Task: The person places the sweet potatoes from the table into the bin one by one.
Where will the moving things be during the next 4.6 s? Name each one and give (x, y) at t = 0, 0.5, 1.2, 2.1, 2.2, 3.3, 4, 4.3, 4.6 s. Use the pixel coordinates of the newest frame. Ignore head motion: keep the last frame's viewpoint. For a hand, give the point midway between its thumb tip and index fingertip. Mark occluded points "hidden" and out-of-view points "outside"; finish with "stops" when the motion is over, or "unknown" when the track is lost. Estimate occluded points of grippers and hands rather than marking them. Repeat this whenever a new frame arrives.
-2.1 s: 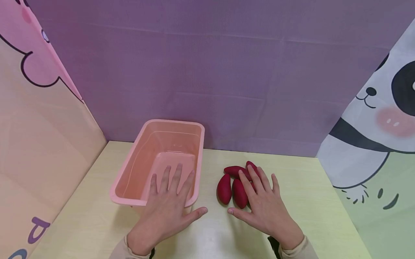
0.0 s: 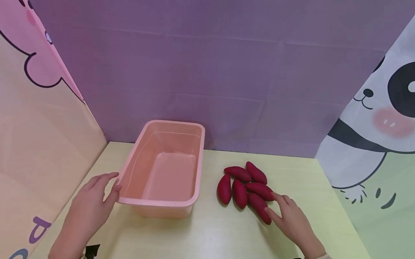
dark red sweet potato: (259, 207) (259, 207) (259, 205) (261, 194) (260, 193) (229, 166) (183, 132) (161, 126) (157, 130)
right hand: (261, 199) (257, 208) (260, 210) (261, 198) (260, 196) (231, 168) (189, 137) (168, 129) (161, 131)

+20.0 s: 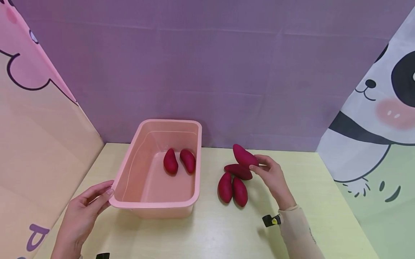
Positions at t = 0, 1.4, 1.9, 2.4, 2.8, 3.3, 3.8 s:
dark red sweet potato: (245, 157) (232, 150) (226, 146) (211, 144) (200, 141) (181, 136) (166, 138)
right hand: (245, 160) (234, 153) (228, 149) (214, 146) (203, 143) (183, 138) (167, 137)

